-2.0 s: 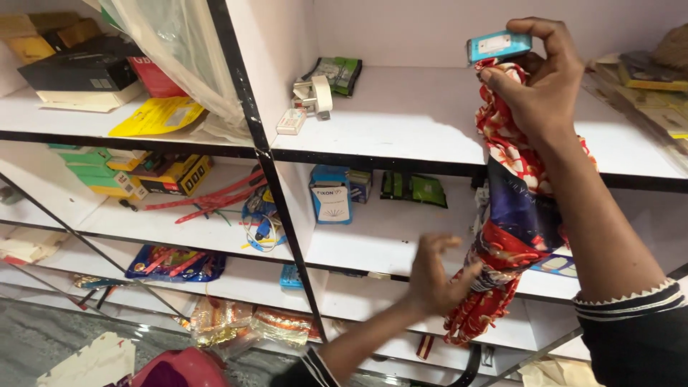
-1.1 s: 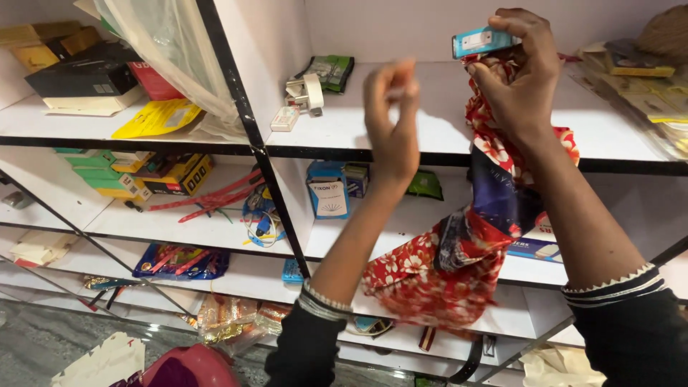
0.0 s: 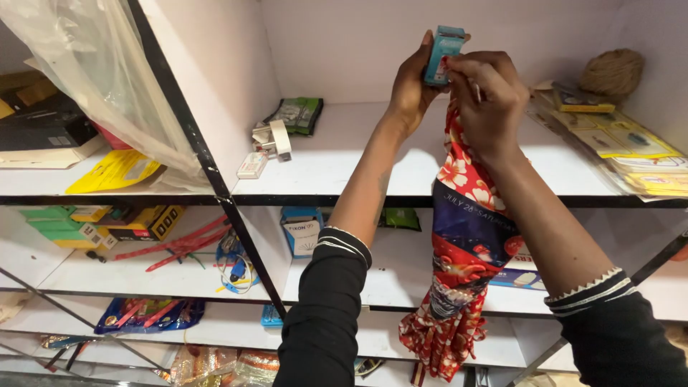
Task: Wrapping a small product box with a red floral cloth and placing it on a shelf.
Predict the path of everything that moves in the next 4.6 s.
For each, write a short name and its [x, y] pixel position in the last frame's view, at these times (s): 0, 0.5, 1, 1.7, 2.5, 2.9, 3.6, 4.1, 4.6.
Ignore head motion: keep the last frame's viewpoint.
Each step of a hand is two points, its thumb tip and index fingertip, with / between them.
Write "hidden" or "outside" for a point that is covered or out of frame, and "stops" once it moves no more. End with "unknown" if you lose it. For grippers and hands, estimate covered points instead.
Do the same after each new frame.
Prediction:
small blue product box: [443, 55] [447, 65] [444, 57] [432, 83] [428, 105] [422, 91] [418, 79] [415, 90] [421, 91]
left hand: [424, 37]/[459, 38] [432, 50]/[450, 62] [425, 48]/[446, 61] [423, 59]/[445, 76] [419, 78]/[438, 91] [411, 77]/[427, 77] [405, 73]/[421, 70] [401, 76]/[421, 79] [402, 77]/[421, 82]
right hand: [453, 70]/[456, 61] [452, 82]/[450, 75] [448, 89]/[445, 82] [449, 81]/[445, 80] [442, 91]/[439, 89] [440, 99]/[430, 95] [434, 103]/[423, 98] [436, 100]/[426, 95] [436, 102]/[428, 101]

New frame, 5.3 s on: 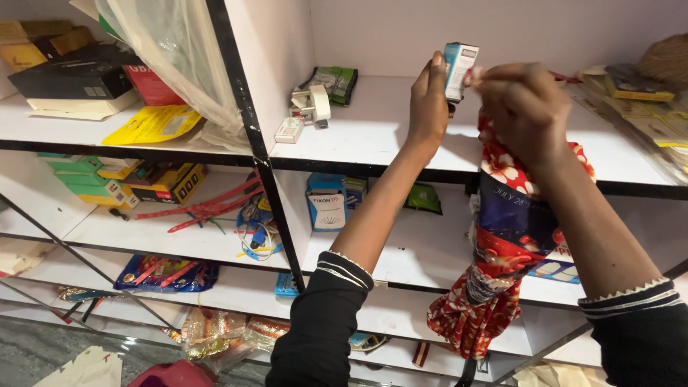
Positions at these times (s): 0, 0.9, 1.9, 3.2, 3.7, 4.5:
small blue product box: [459, 71] [471, 75] [471, 75] [473, 73] [474, 78] [479, 53]
left hand: [437, 58]/[462, 66] [450, 64]/[468, 60] [452, 61]/[472, 65] [463, 60]/[472, 83] [460, 63]/[471, 70] [464, 42]/[478, 50]
right hand: [482, 93]/[476, 89] [487, 96]/[477, 90] [490, 88]/[483, 84] [484, 95]/[477, 88] [495, 76]/[494, 72] [484, 79]/[475, 76]

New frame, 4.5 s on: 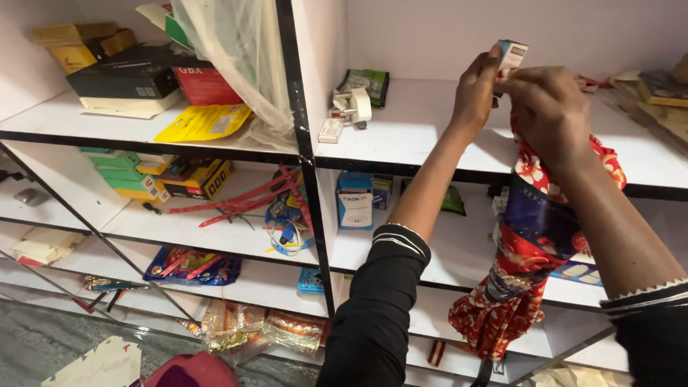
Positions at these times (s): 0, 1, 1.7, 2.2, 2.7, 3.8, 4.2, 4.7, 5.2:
small blue product box: [510, 60] [509, 57] [517, 72] [496, 64] [506, 68] [498, 72] [503, 79] [492, 63] [499, 79]
left hand: [496, 49]/[508, 57] [512, 56]/[513, 66] [522, 83]/[518, 49] [496, 82]/[496, 47] [500, 84]/[505, 47] [483, 59]/[505, 70] [492, 61]/[508, 77] [508, 58]/[492, 59] [495, 63]/[507, 54]
right hand: [518, 87]/[510, 84] [527, 83]/[526, 83] [553, 66]/[550, 59] [520, 85]/[514, 81] [531, 77]/[527, 75] [514, 87]/[509, 86] [527, 81]/[517, 83] [514, 93]/[506, 91] [515, 87]/[527, 68]

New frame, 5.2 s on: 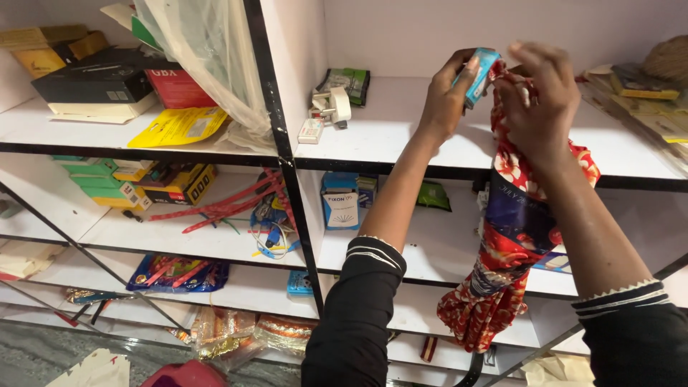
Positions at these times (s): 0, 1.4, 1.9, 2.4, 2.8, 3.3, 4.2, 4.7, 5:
small blue product box: [478, 75] [485, 87] [487, 83] [486, 82] [493, 90] [490, 89] [478, 80] [482, 88] [482, 87]
red floral cloth with navy band: [520, 213] [521, 216] [520, 213] [522, 215] [519, 217] [532, 224] [525, 221] stops
right hand: [494, 83]/[506, 64] [485, 106]/[492, 78] [487, 101]/[493, 73] [491, 101]/[498, 73] [494, 102]/[496, 77] [495, 104]/[507, 73] [495, 105]/[486, 95] stops

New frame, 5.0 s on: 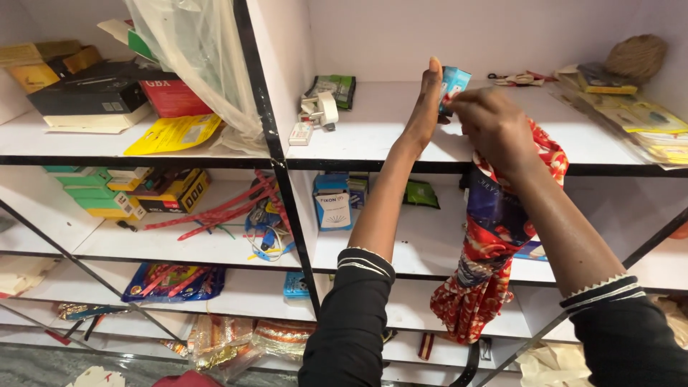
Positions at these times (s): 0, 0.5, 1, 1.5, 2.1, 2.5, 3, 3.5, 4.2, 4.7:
small blue product box: [453, 89] [454, 91] [443, 82] [435, 77] [440, 71] [435, 72] [438, 75] [454, 61] [446, 73] [437, 59]
red floral cloth with navy band: [496, 215] [496, 213] [491, 209] [489, 212] [483, 208] [483, 212] [478, 209] stops
left hand: [431, 66]/[445, 70] [434, 69]/[446, 72] [447, 67]/[446, 66] [426, 64]/[441, 70] [455, 79]/[442, 53] [442, 85]/[441, 58] [454, 82]/[442, 56] [445, 48]/[462, 51] [436, 56]/[452, 52] [445, 52]/[439, 51]
right hand: [466, 107]/[455, 97] [468, 101]/[461, 94] [468, 68]/[470, 57] [451, 96]/[442, 89] [485, 71]/[479, 63] [456, 85]/[449, 80] [466, 76]/[463, 69] [470, 77]/[468, 68] [464, 71]/[456, 65] [450, 81]/[442, 76]

